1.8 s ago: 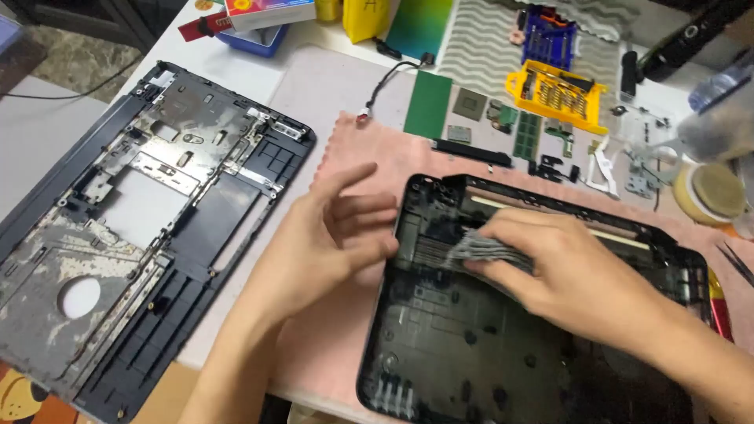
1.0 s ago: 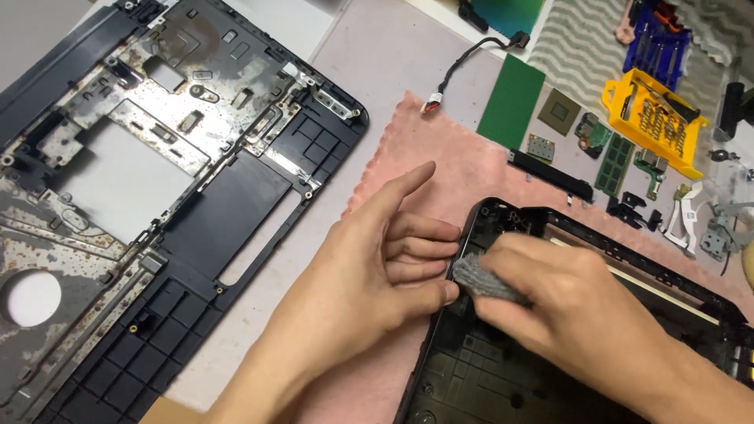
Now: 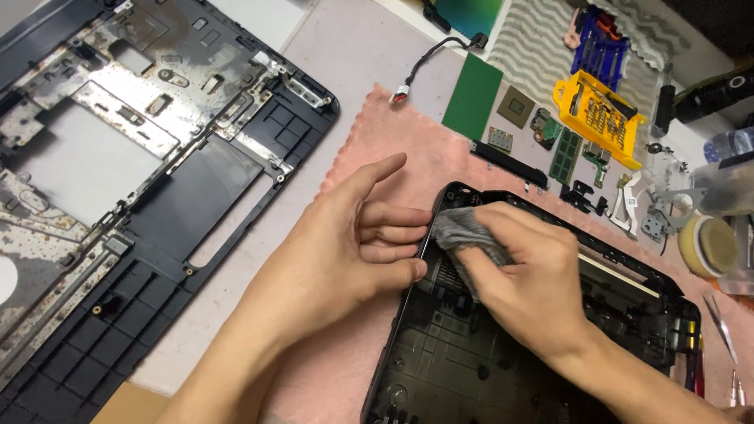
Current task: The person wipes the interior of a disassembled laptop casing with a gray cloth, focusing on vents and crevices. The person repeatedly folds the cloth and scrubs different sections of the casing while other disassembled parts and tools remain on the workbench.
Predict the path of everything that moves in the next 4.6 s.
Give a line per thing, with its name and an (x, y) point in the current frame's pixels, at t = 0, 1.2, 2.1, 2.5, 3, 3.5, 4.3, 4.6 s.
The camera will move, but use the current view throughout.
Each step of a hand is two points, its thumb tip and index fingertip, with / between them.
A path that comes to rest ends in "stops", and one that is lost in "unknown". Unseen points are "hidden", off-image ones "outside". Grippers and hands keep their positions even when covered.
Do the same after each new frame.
gray cloth: (464, 231) (450, 243) (447, 267) (483, 236) (449, 277) (443, 286) (452, 269) (446, 277)
left hand: (427, 277)/(406, 161) (425, 279)/(394, 160) (435, 295)/(415, 182) (441, 298)/(422, 186) (434, 305)/(425, 188) (429, 304)/(422, 188) (436, 314)/(424, 186) (420, 307)/(423, 186)
right hand: (454, 233)/(448, 222) (461, 238)/(446, 229) (469, 256)/(448, 259) (477, 248)/(475, 229) (456, 282)/(447, 271) (444, 296)/(438, 292) (447, 274)/(451, 268) (444, 294)/(447, 292)

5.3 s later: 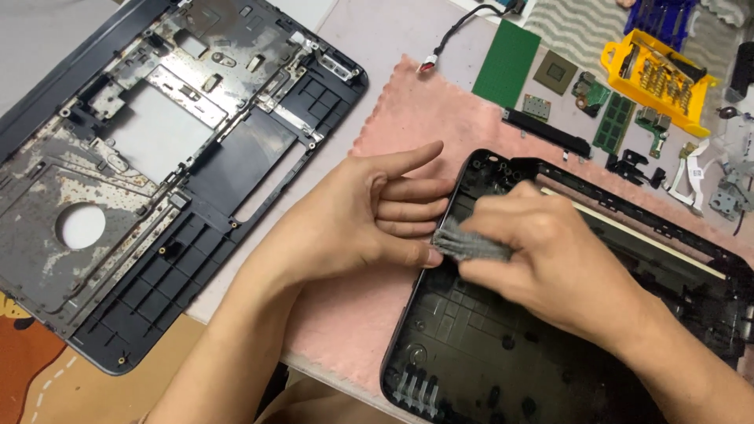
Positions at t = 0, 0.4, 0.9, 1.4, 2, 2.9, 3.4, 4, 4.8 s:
gray cloth: (468, 243) (468, 246) (470, 241) (467, 236) (471, 212) (522, 191) (620, 325) (650, 386) outside
left hand: (437, 268)/(444, 146) (438, 267)/(448, 147) (434, 270)/(447, 151) (430, 269)/(441, 152) (432, 274)/(439, 153) (435, 271)/(430, 147) (638, 391)/(602, 254) (653, 383)/(660, 306) (640, 416)/(639, 384)
right hand: (450, 257)/(475, 264) (458, 255)/(486, 265) (455, 252)/(477, 258) (460, 258)/(473, 256) (467, 216)/(466, 201) (536, 215)/(551, 207) (626, 299)/(580, 276) (639, 372)/(661, 302) outside

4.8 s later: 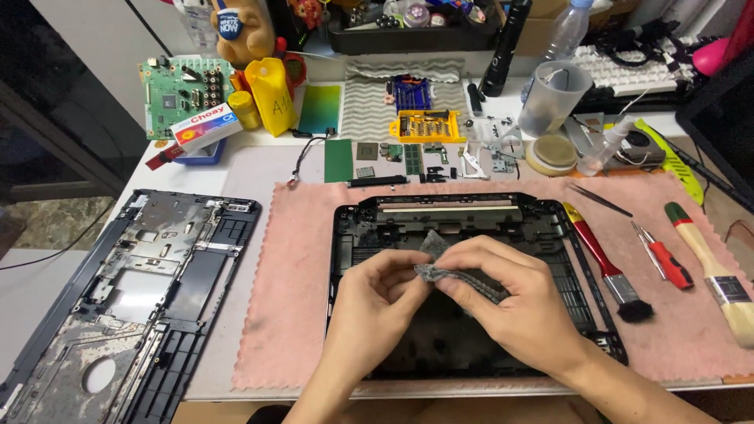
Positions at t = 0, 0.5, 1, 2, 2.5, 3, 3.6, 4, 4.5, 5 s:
gray cloth: (454, 273) (442, 260) (425, 259) (330, 221) (335, 221) (344, 230) (348, 233) (391, 203) (370, 229) (388, 238)
left hand: (431, 276)/(433, 265) (438, 284)/(413, 290) (425, 266)/(419, 238) (324, 241)/(303, 211) (323, 243)/(307, 212) (322, 243)/(307, 212) (321, 243)/(303, 211) (324, 237)/(306, 211) (347, 235)/(339, 208) (374, 251)/(372, 222)
right hand: (442, 282)/(437, 272) (452, 268)/(449, 256) (436, 246)/(419, 227) (338, 221)/(343, 219) (352, 222)/(342, 216) (363, 235)/(351, 230) (362, 239)/(346, 230) (382, 204)/(378, 196) (379, 258)/(374, 204) (401, 258)/(402, 245)

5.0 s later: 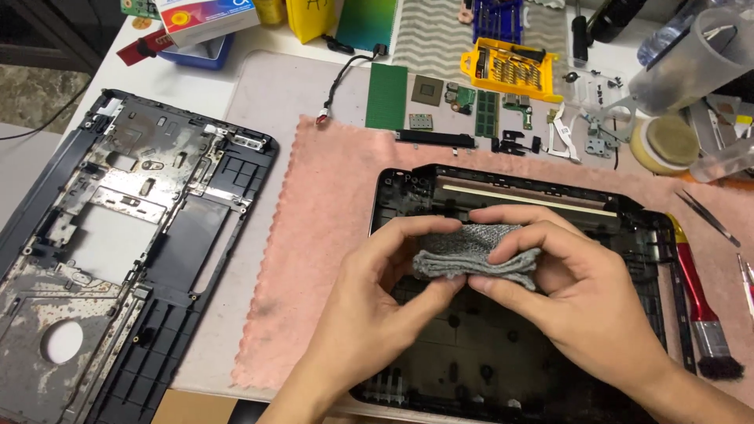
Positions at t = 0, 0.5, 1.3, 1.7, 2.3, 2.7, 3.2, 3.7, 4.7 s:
gray cloth: (474, 256) (472, 252) (486, 306) (489, 300) (491, 283) (455, 245) (405, 214) (438, 199) (396, 211)
left hand: (457, 277)/(458, 230) (448, 257)/(468, 245) (455, 316)/(461, 288) (447, 306)/(451, 295) (457, 291)/(459, 276) (428, 274)/(412, 207) (365, 227)/(363, 189) (362, 228)/(360, 192) (365, 229)/(366, 199)
right hand: (482, 281)/(489, 267) (496, 255)/(473, 240) (473, 319)/(474, 306) (491, 306)/(471, 296) (499, 290)/(469, 259) (458, 266)/(438, 218) (409, 226)/(412, 211) (428, 203)/(426, 187) (399, 213)/(400, 200)

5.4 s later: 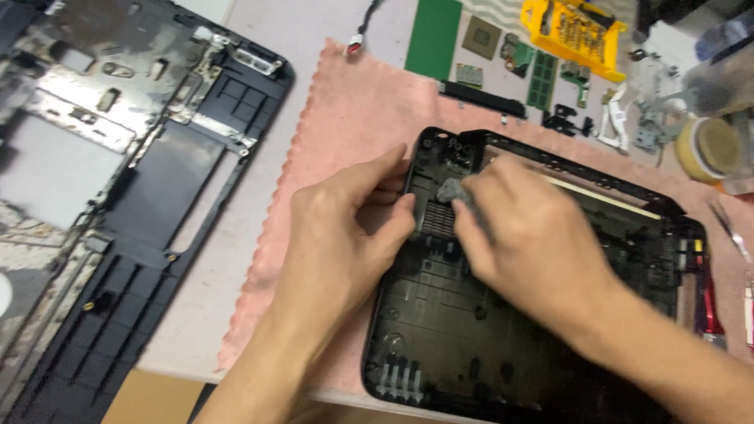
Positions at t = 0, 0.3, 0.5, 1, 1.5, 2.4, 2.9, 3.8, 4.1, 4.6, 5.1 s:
gray cloth: (459, 197) (471, 208) (457, 202) (587, 217) (588, 207) (488, 184) (472, 165) (467, 173) (480, 186) (482, 192) (486, 192)
left hand: (406, 206)/(409, 151) (406, 204)/(410, 150) (407, 204)/(408, 150) (412, 203)/(411, 146) (449, 147)/(438, 110) (496, 127)/(499, 123) (489, 115)/(493, 114) (487, 117)/(483, 121) stops
right hand: (458, 204)/(469, 193) (465, 213)/(468, 196) (454, 209)/(457, 189) (571, 222)/(569, 203) (570, 221)/(563, 185) (499, 187)/(508, 196) (490, 165)/(486, 153) (479, 195)/(469, 173) (473, 197)/(482, 190) (483, 215)/(490, 206) (487, 205)/(499, 211)

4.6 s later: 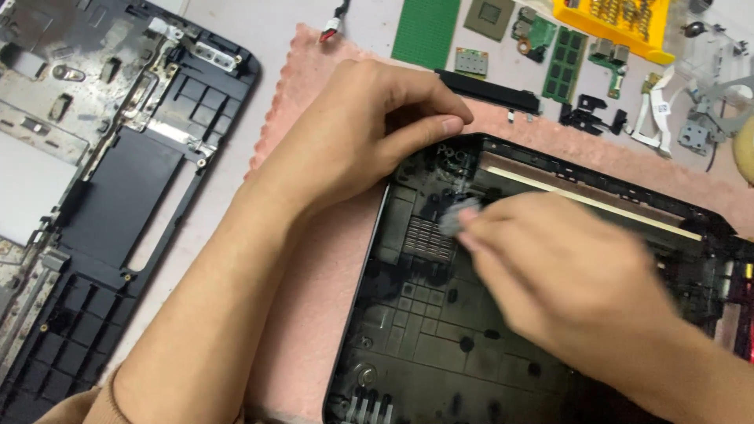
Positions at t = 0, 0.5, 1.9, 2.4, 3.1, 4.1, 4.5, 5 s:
gray cloth: (459, 217) (468, 214) (470, 213) (455, 241) (412, 260) (399, 280) (417, 267) (426, 286)
right hand: (460, 245)/(468, 235) (468, 230)/(483, 238) (468, 238)/(475, 211) (460, 257)/(461, 247) (416, 269)/(404, 234) (409, 269)/(401, 264) (430, 251)/(428, 245) (445, 283)/(427, 260)

